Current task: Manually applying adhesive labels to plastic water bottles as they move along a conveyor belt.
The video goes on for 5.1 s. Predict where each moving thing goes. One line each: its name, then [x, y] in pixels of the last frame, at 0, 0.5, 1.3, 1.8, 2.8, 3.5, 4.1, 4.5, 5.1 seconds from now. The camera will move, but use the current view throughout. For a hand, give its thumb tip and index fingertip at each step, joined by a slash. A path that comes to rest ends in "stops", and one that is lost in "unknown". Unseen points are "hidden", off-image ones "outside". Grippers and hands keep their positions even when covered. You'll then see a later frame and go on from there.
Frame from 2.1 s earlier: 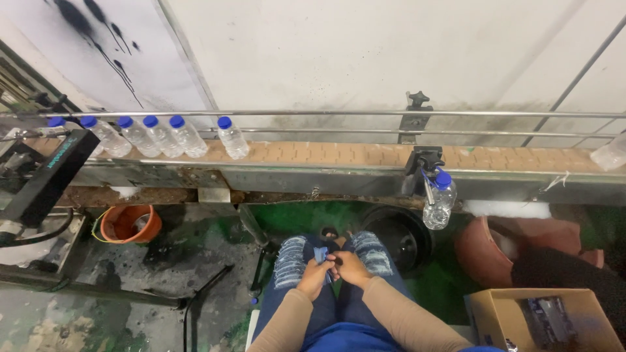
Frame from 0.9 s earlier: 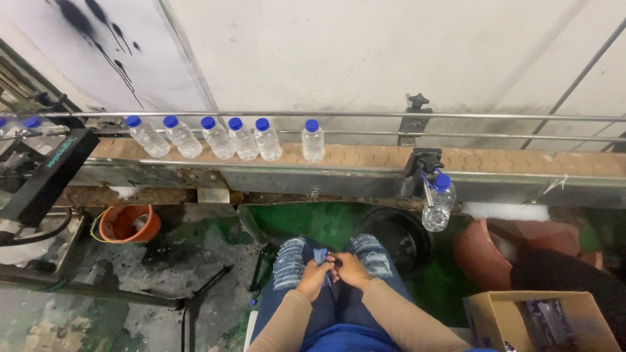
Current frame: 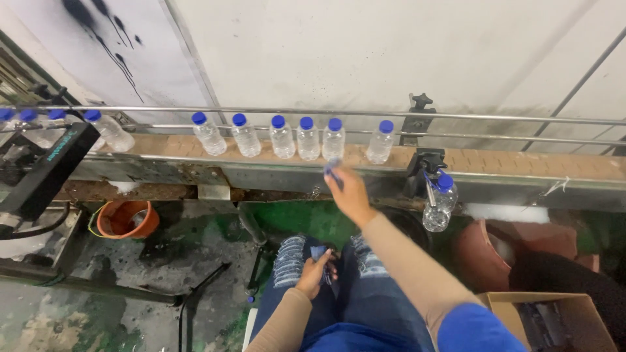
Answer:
blue sleeve label: [333, 171] [343, 113] [403, 145] [427, 146] [548, 150] [548, 150] [548, 150] hidden hidden
blue sleeve label: hidden hidden hidden hidden [337, 168] [341, 137] [497, 148] stops
left hand: [331, 249]/[334, 260] [324, 261]/[331, 256] [332, 260]/[334, 258] [333, 258]/[332, 256] [322, 254]/[326, 247] [329, 257]/[333, 255] [327, 248]/[327, 248] [320, 244]/[322, 248] [323, 256]/[330, 253]
right hand: [326, 177]/[324, 169] [340, 126]/[337, 115] [387, 158]/[403, 134] [405, 141]/[431, 102] [333, 158]/[332, 160] [349, 146]/[352, 144] [328, 189]/[333, 171] [325, 243]/[324, 243] [298, 129]/[299, 126]

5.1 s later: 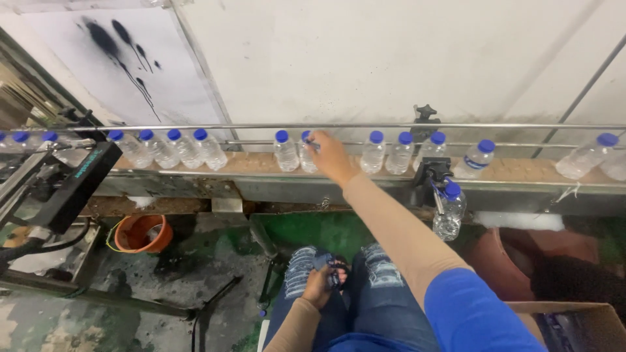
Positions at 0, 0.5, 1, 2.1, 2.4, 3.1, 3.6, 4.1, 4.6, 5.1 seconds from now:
blue sleeve label: [313, 146] [336, 148] hidden [478, 165] [478, 165] [478, 165] [478, 165] [478, 165] hidden hidden
blue sleeve label: hidden hidden hidden [318, 162] [309, 138] [371, 169] [470, 170] stops
blue sleeve label: hidden hidden hidden hidden hidden hidden hidden [331, 190] [315, 136] [356, 166]
left hand: [334, 270]/[341, 266] [339, 269]/[339, 266] [337, 265]/[339, 263] [329, 268]/[331, 261] [332, 269]/[337, 263] [336, 269]/[336, 266] [328, 259]/[331, 257] [329, 266]/[333, 262] [335, 270]/[339, 267] [337, 271]/[340, 270]
right hand: [306, 146]/[307, 142] [341, 149]/[339, 145] [363, 174]/[364, 132] [306, 161]/[305, 157] [310, 140]/[308, 142] [359, 160]/[366, 162] [331, 269]/[333, 269] [325, 188]/[327, 188] [312, 142]/[314, 140] [351, 174]/[360, 164]

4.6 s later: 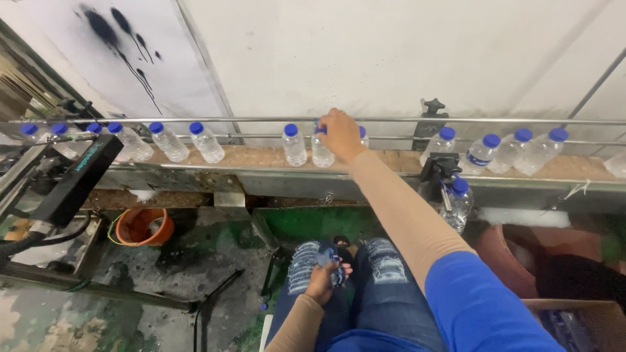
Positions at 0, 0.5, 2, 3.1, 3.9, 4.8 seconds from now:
blue sleeve label: [321, 127] [361, 159] [481, 162] [481, 162] [481, 162] hidden
blue sleeve label: hidden hidden [349, 259] [376, 152] hidden outside
blue sleeve label: hidden hidden hidden hidden [362, 263] [406, 136]
left hand: [339, 263]/[342, 260] [340, 264]/[343, 263] [345, 260]/[346, 266] [348, 267]/[351, 264] [330, 254]/[330, 251] [339, 266]/[344, 270]
right hand: [318, 134]/[320, 132] [356, 167]/[367, 157] [357, 255]/[358, 256] [378, 159]/[376, 144] [334, 267]/[335, 262] [383, 147]/[376, 123]

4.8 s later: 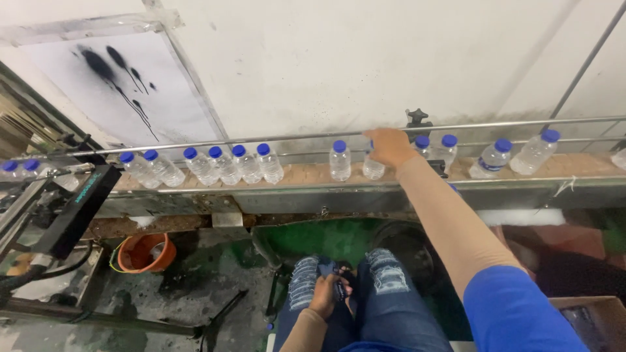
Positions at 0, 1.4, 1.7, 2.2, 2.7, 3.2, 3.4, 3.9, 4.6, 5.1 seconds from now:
blue sleeve label: [372, 146] [506, 156] [506, 156] [506, 156] [506, 156] [506, 156] hidden hidden hidden hidden
blue sleeve label: hidden [335, 239] [338, 147] [366, 156] [408, 160] [459, 165] stops
blue sleeve label: hidden hidden hidden hidden hidden hidden [345, 267] [335, 266] [335, 170] [344, 164]
left hand: [339, 277]/[344, 281] [328, 261]/[342, 265] [343, 273]/[348, 276] [342, 278]/[349, 273] [351, 280]/[354, 274] [345, 275]/[341, 268] [340, 271]/[336, 268] [339, 273]/[339, 269] [333, 274]/[337, 271] [340, 277]/[344, 270]
right hand: [369, 156]/[361, 135] [335, 228]/[330, 237] [332, 150]/[331, 150] [370, 160]/[373, 157] [389, 174]/[390, 135] [338, 278]/[344, 271] [345, 279]/[348, 272] [338, 272]/[340, 253] [338, 170]/[335, 169] [360, 167]/[356, 157]

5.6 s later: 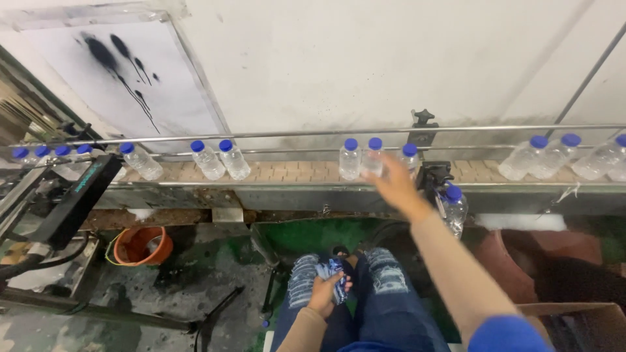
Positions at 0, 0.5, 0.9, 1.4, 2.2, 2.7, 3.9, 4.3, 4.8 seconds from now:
bundle of blue labels: [334, 276] [332, 278] [330, 277] [338, 284] [342, 287] [343, 282] [326, 274] [327, 273] [335, 280]
blue sleeve label: hidden hidden hidden hidden [380, 155] [391, 162] [495, 167] stops
blue sleeve label: hidden hidden hidden hidden hidden hidden [331, 245] [334, 261] [378, 175]
left hand: [343, 273]/[343, 272] [340, 273]/[344, 273] [343, 273]/[344, 270] [347, 272]/[352, 275] [345, 282]/[352, 276] [351, 282]/[353, 280] [330, 265]/[331, 264] [335, 265]/[335, 266] [342, 271]/[345, 269]
right hand: [364, 172]/[368, 153] [455, 241]/[390, 208] [349, 291]/[356, 232] [351, 281]/[351, 275] [368, 159]/[367, 149] [393, 170]/[382, 153] [332, 254]/[335, 259] [340, 268]/[342, 265] [370, 175]/[369, 179]

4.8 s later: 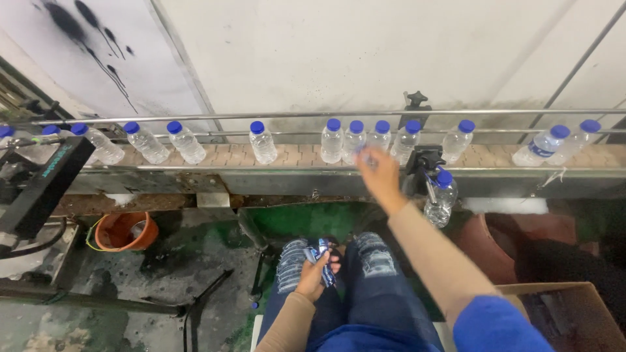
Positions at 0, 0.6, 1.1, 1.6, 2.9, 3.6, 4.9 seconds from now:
blue sleeve label: [366, 156] [402, 145] [470, 144] [614, 141] [614, 141] [614, 141] hidden
blue sleeve label: hidden hidden hidden [323, 249] [391, 150] stops
blue sleeve label: hidden hidden hidden hidden hidden [327, 236] [407, 152]
right hand: [357, 156]/[356, 161] [398, 153]/[399, 140] [367, 169]/[366, 161] [325, 249]/[323, 250] [337, 190]/[333, 178] [327, 228]/[327, 230] [329, 223]/[328, 214]

